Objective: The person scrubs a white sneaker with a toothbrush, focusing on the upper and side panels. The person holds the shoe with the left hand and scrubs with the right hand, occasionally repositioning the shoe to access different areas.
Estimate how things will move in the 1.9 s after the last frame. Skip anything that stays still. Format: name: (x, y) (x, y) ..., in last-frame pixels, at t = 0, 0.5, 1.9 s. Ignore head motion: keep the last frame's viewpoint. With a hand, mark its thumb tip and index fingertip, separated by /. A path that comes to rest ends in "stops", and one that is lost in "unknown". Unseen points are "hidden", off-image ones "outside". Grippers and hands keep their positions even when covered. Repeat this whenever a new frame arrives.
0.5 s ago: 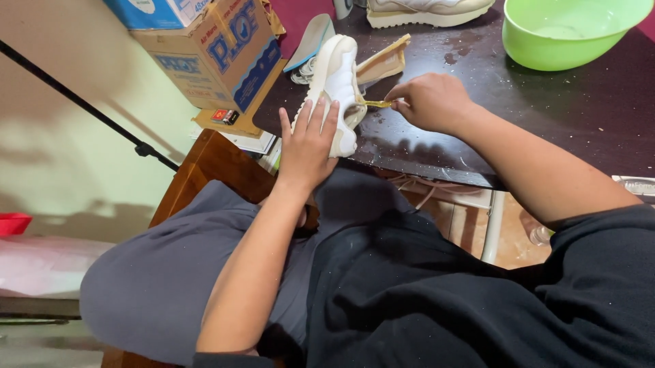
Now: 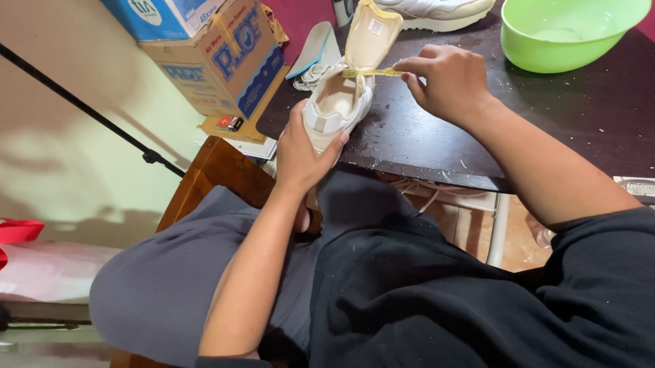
white sneaker: (341, 99) (348, 111) (336, 123)
yellow toothbrush: (375, 73) (386, 78) (323, 104)
left hand: (344, 134)/(308, 102) (349, 149)/(323, 106) (338, 156)/(314, 103)
right hand: (406, 73)/(397, 70) (417, 64)/(409, 64) (328, 88)/(344, 76)

